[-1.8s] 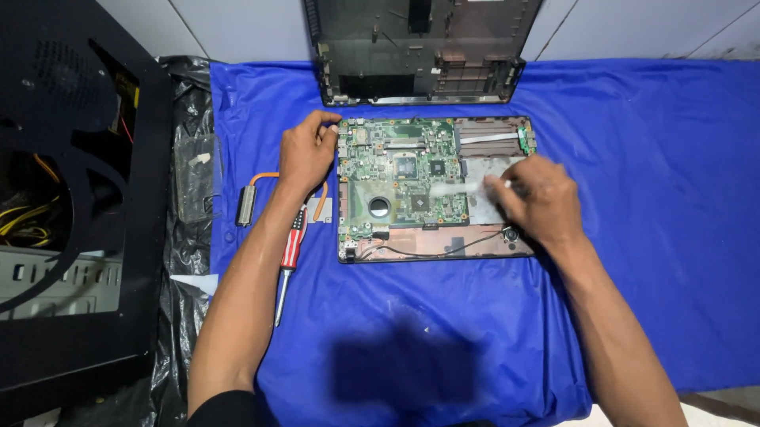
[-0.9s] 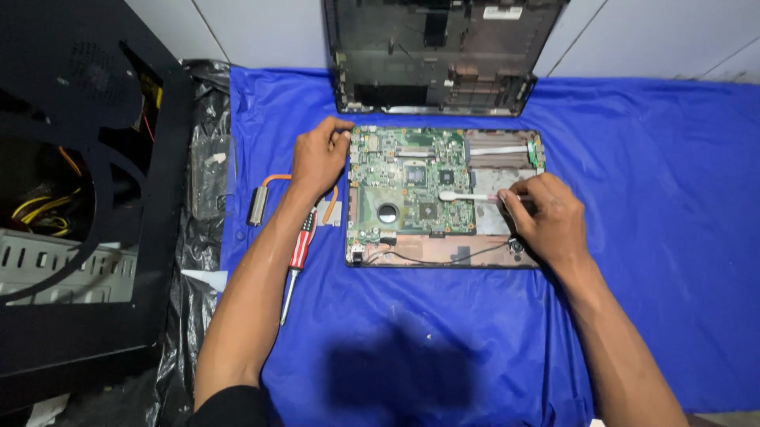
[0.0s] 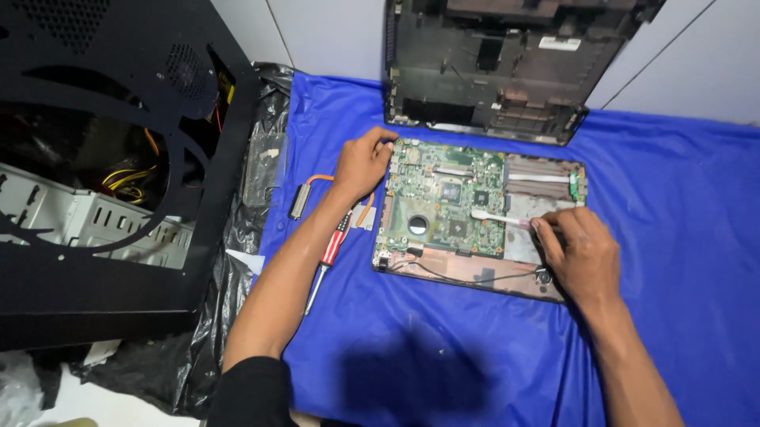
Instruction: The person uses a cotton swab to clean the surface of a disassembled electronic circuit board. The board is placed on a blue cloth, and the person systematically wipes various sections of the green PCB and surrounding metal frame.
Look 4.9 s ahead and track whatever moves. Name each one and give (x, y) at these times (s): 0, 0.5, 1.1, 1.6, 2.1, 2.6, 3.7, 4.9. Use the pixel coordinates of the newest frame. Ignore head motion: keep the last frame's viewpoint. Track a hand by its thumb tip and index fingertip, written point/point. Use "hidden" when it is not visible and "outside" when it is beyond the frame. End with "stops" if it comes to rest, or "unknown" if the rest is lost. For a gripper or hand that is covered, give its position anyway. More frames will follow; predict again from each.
white and pink toothbrush: (520, 222) (530, 212) (520, 201) (510, 212) (536, 209) (531, 216) (427, 227) (401, 222)
right hand: (536, 219)/(545, 222) (546, 213)/(554, 215) (538, 205)/(542, 204) (534, 212)/(535, 212) (562, 211)/(567, 213) (555, 215)/(561, 217) (422, 259)/(426, 237) (400, 249)/(399, 237)

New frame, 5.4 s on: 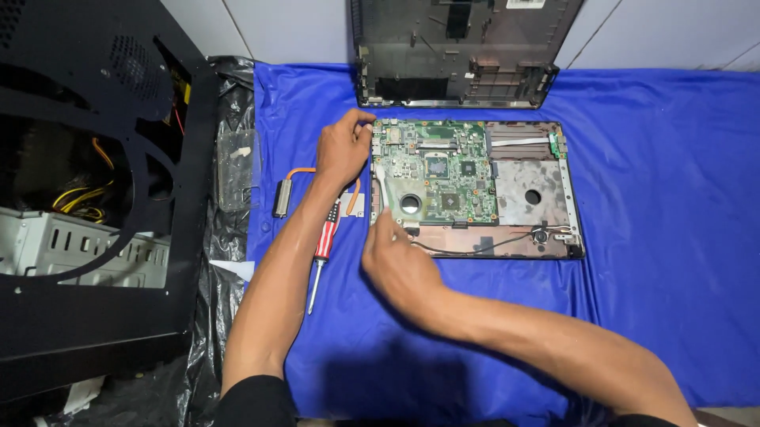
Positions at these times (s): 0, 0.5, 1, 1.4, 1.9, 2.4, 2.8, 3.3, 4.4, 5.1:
white and pink toothbrush: (386, 208) (393, 164) (402, 150) (442, 124) (501, 124) (520, 149) (512, 148) (516, 149) (529, 148) (515, 173)
right hand: (385, 233)/(384, 216) (390, 190)/(393, 184) (414, 175)/(406, 158) (478, 134)/(450, 123) (536, 139)/(506, 124) (552, 166)/(528, 148) (549, 164)/(526, 147) (548, 164)/(525, 151) (559, 165)/(539, 152) (542, 172)/(536, 174)

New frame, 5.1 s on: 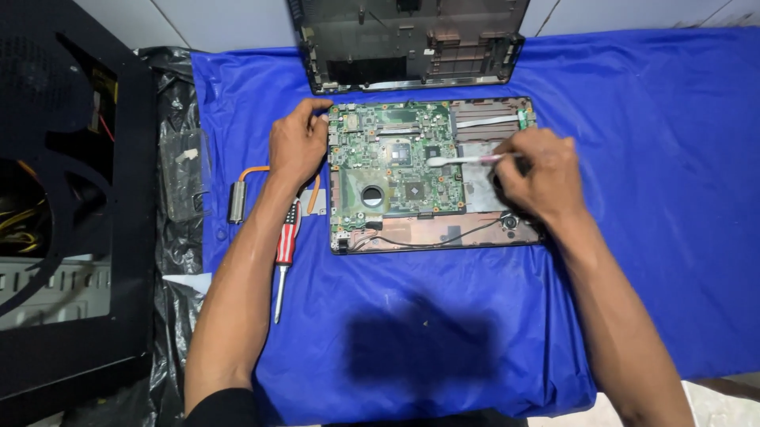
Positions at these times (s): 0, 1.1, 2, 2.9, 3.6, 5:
white and pink toothbrush: (480, 159) (474, 184) (469, 189) (465, 199) (488, 193) (470, 177)
right hand: (507, 156)/(502, 159) (503, 161)/(495, 160) (497, 165)/(489, 164) (479, 180)/(489, 171) (512, 161)/(511, 162) (500, 155)/(497, 156)

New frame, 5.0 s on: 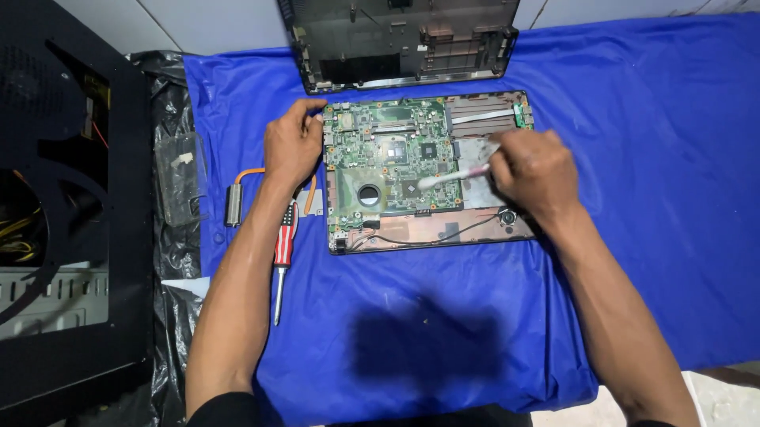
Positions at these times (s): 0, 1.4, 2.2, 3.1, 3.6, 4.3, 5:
white and pink toothbrush: (468, 173) (433, 167) (491, 146) (490, 142) (460, 146) (492, 131) (462, 132)
right hand: (497, 150)/(495, 151) (454, 176)/(451, 168) (510, 153)/(515, 155) (507, 150)/(509, 149) (483, 160)/(473, 153) (514, 153)/(504, 141) (494, 154)/(473, 137)

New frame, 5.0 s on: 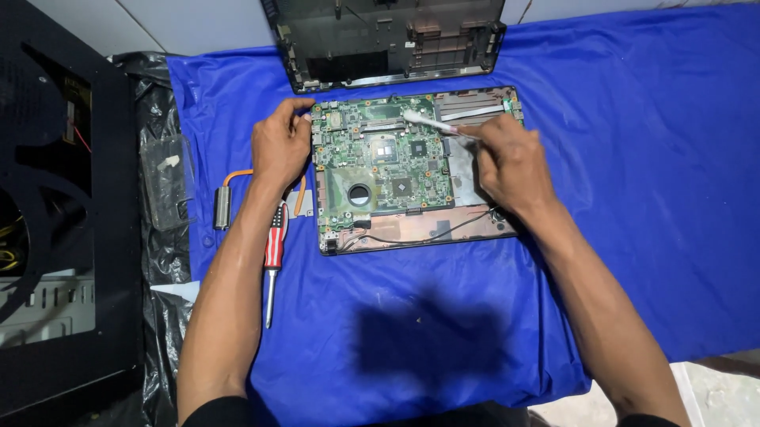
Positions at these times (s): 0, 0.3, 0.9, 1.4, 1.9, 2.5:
white and pink toothbrush: (451, 129) (458, 130) (474, 123) (475, 137) (413, 148) (419, 168)
right hand: (483, 151)/(462, 134) (487, 148)/(468, 134) (495, 143)/(484, 133) (497, 145)/(490, 143) (444, 164)/(426, 152) (464, 172)/(428, 161)

